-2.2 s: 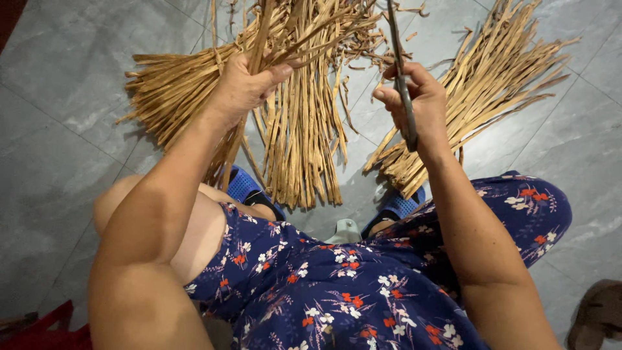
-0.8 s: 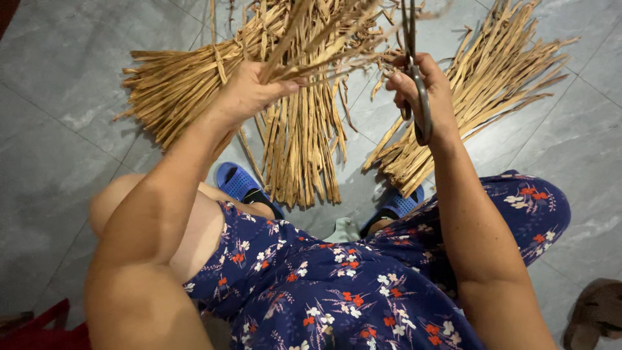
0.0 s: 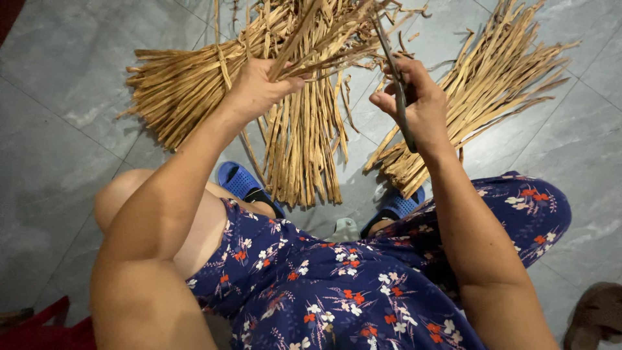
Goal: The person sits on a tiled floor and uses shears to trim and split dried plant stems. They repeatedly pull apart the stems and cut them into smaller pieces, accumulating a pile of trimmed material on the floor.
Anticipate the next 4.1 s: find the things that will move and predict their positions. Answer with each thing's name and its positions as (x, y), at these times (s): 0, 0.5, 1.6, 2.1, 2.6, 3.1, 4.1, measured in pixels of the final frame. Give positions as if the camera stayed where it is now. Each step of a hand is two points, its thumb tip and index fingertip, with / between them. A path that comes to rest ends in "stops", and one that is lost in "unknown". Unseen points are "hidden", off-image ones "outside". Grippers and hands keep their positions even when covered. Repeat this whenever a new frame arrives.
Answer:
metal shears: (396, 76) (391, 76) (413, 73) (436, 67) (441, 63) (451, 61) (415, 63)
small bunch of dried stems: (271, 76) (274, 77) (272, 87) (275, 94) (275, 105) (271, 110) (255, 73)
left hand: (302, 83)/(300, 82) (302, 86)/(300, 80) (301, 96)/(297, 85) (305, 103)/(291, 101) (302, 107)/(297, 104) (291, 107)/(289, 120) (257, 49)/(287, 78)
right hand: (371, 97)/(388, 70) (367, 99)/(383, 78) (387, 85)/(399, 72) (407, 73)/(424, 60) (411, 72)/(431, 54) (421, 68)/(438, 49) (393, 70)/(395, 62)

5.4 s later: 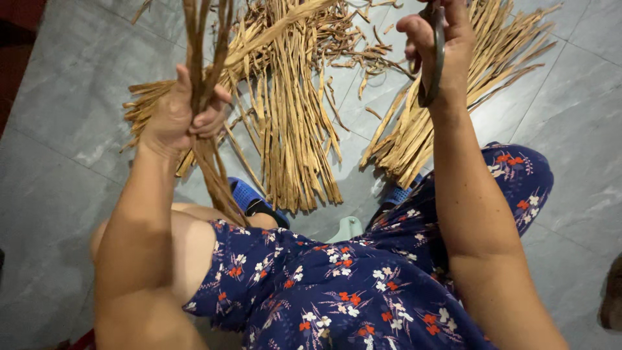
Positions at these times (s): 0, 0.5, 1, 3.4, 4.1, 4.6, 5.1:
metal shears: (434, 19) (413, 26) (414, 25) outside outside (534, 46) hidden
small bunch of dried stems: (200, 102) (178, 113) (161, 116) (474, 85) hidden hidden hidden
left hand: (178, 69)/(226, 101) (157, 80)/(204, 108) (137, 84)/(186, 109) (487, 86)/(479, 62) (443, 133)/(440, 104) (373, 113)/(350, 87) (268, 119)/(221, 129)
right hand: (407, 21)/outside (378, 39)/(397, 18) (377, 40)/(403, 8) outside outside (561, 60)/(548, 36) unknown

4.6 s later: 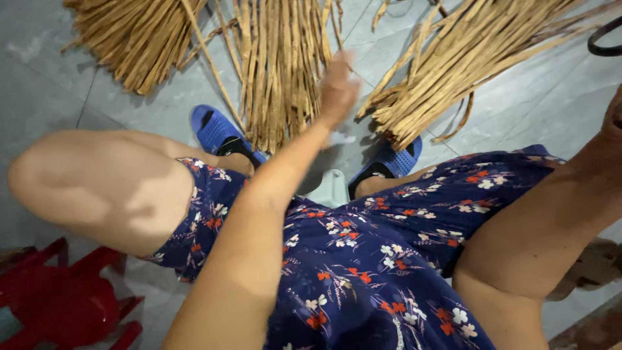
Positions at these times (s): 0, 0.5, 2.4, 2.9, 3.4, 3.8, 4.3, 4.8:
metal shears: (606, 39) hidden (571, 12) (527, 13) (361, 24) (351, 20) (340, 46) (328, 52)
bunch of broad dried stems: hidden hidden (213, 15) (189, 5) outside outside outside outside
left hand: (375, 66)/(356, 22) (242, 41)/(176, 41) (257, 2)/outside unknown

